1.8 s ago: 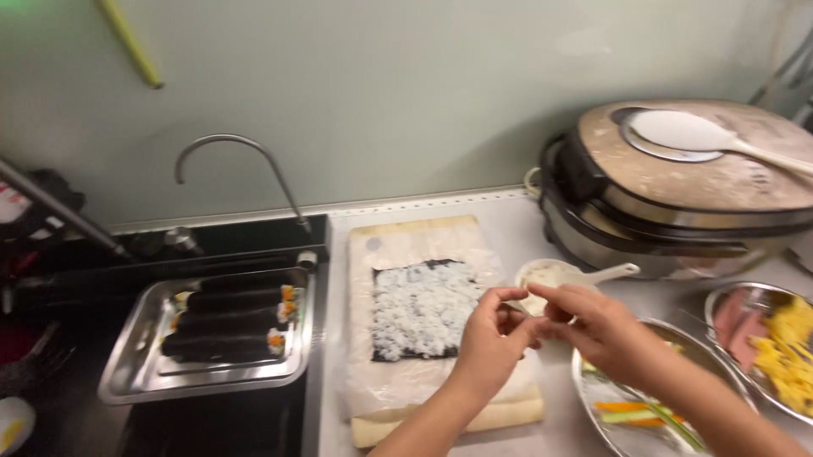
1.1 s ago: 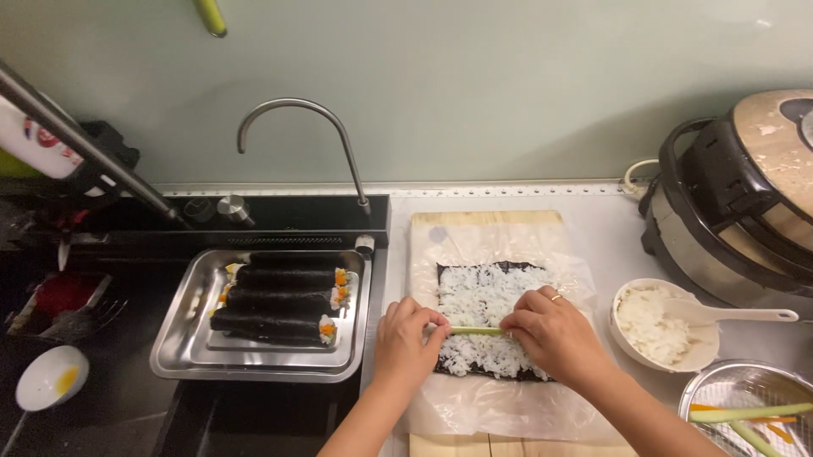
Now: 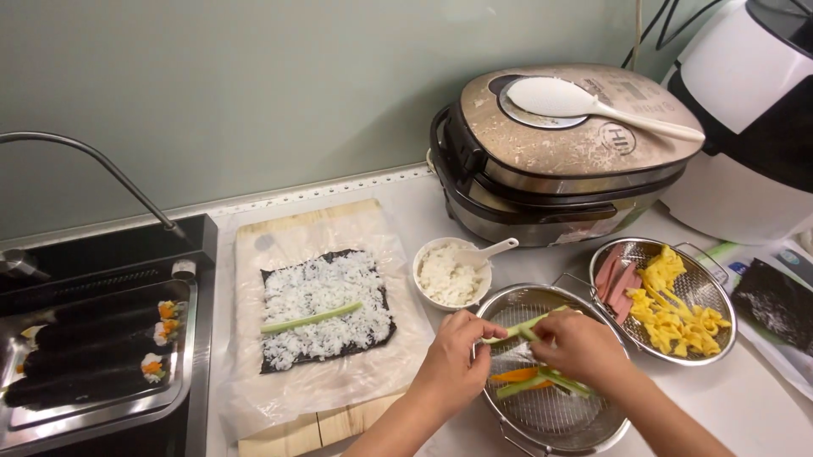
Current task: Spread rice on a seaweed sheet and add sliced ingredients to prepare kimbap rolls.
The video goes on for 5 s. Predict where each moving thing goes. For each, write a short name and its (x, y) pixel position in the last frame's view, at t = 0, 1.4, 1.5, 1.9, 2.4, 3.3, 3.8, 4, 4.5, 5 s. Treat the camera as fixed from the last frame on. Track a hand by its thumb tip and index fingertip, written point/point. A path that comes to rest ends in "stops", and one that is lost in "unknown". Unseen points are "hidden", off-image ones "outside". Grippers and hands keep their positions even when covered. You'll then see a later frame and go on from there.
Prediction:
long cucumber strip: (523, 329) (329, 305) stops
thick cucumber strip: hidden (513, 320) (513, 320) (513, 320) (498, 330) (499, 290) (343, 296) stops
left hand: (483, 348)/(501, 336) (320, 321)/(318, 311) (322, 320)/(319, 309) (320, 317)/(320, 312) (425, 328)/(452, 318) (472, 335)/(457, 294) (329, 312)/(325, 299) (327, 317)/(326, 304) (327, 317)/(330, 302) (325, 314)/(326, 297)
right hand: (532, 344)/(538, 335) (368, 305)/(366, 302) (365, 306)/(361, 300) (373, 289)/(370, 276) (502, 344)/(493, 318) (519, 297)/(516, 281) (376, 290)/(365, 278) (373, 298)/(362, 288) (366, 306)/(360, 290) (397, 268)/(389, 264)

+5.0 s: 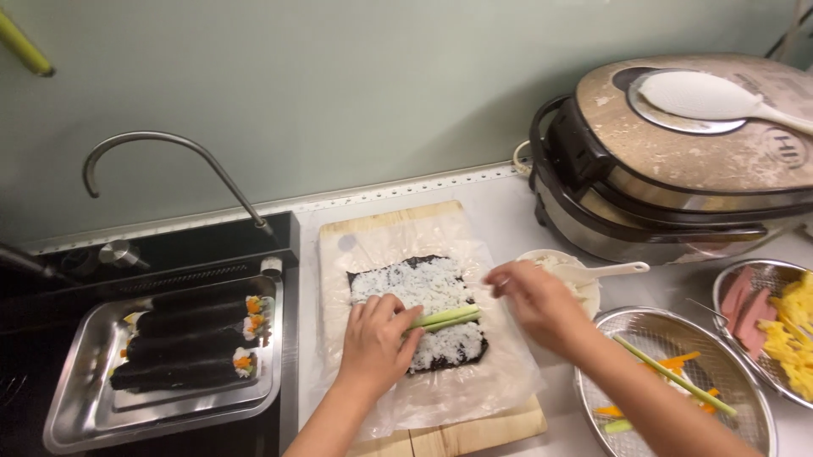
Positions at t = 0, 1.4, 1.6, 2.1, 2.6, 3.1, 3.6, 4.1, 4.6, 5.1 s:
long thin cucumber strip: (673, 376) (395, 333) (384, 335) (376, 354) (352, 339) (357, 336) (365, 342) (371, 342) (375, 344) (377, 352)
left hand: (418, 331)/(419, 313) (368, 343)/(368, 335) (372, 351)/(369, 338) (350, 312)/(377, 313) (306, 324)/(345, 300) (339, 351)/(339, 326) (355, 353)/(352, 334) (358, 351)/(356, 332) (356, 353)/(348, 331) (355, 363)/(353, 350)
right hand: (499, 287)/(488, 282) (419, 331)/(419, 325) (402, 338)/(393, 325) (388, 344)/(357, 311) (365, 353)/(364, 334) (369, 347)/(365, 333) (369, 351)/(375, 344) (373, 350)/(374, 332) (384, 352)/(393, 343) (379, 357)/(381, 343)

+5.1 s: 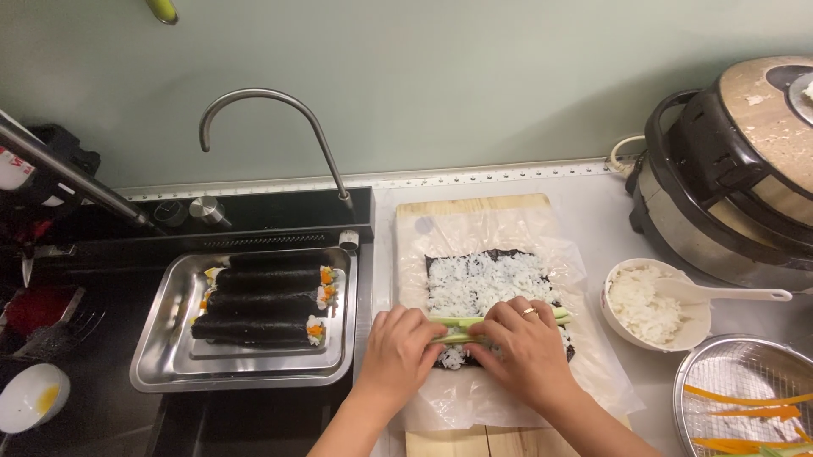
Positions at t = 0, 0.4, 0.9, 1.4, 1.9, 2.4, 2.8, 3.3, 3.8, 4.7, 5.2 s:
long thin cucumber strip: (456, 339) (459, 340) (454, 318) (457, 323) (471, 318) (480, 317) (480, 317) (480, 317) (480, 317) hidden hidden
short dark cucumber strip: hidden hidden hidden hidden hidden outside (753, 448) (663, 395) (464, 358) (470, 312) (500, 311)
left hand: (441, 348)/(439, 334) (440, 353)/(444, 343) (448, 331)/(445, 307) (451, 337)/(448, 319) (463, 328)/(456, 303) (615, 372)/(666, 370) (762, 452)/(808, 456) (683, 417)/(680, 397) (449, 365)/(445, 354) (450, 323)/(450, 317) (485, 323)/(484, 310)
right hand: (470, 346)/(474, 332) (469, 350)/(469, 336) (475, 320)/(468, 308) (473, 335)/(465, 314) (501, 302)/(488, 289) (782, 400)/(773, 384) outside/(787, 443) (704, 396)/(686, 377) (487, 366)/(489, 359) (494, 314)/(496, 311) (526, 308)/(523, 306)

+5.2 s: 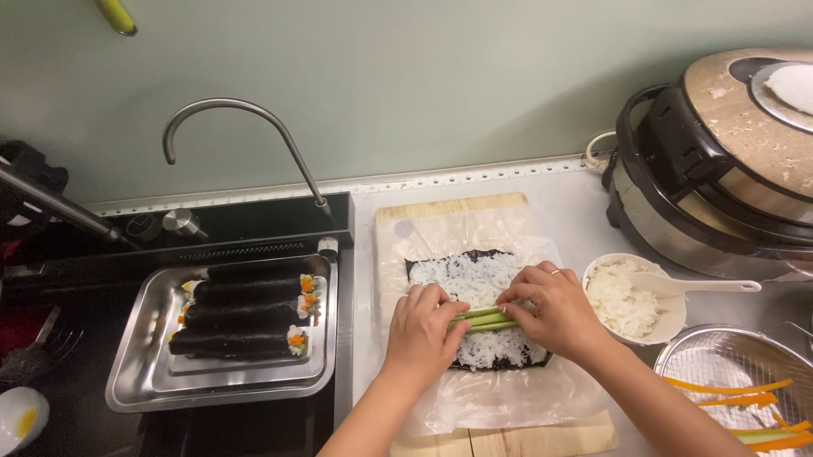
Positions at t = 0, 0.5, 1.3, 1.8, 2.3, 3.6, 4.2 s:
short pale cucumber strip: (766, 438) (766, 438) (744, 441) (630, 362) (514, 426) (501, 307) (492, 319)
left hand: (466, 326)/(465, 312) (479, 316)/(476, 308) (656, 426)/(660, 411) (629, 383)/(641, 385) (508, 376)/(528, 408) (424, 344)/(440, 324) (435, 341)/(428, 337)
right hand: (507, 309)/(504, 307) (545, 296)/(531, 283) (734, 446)/(729, 424) (626, 355)/(625, 348) (518, 396)/(519, 385) (520, 317)/(511, 305) (503, 332)/(500, 316)

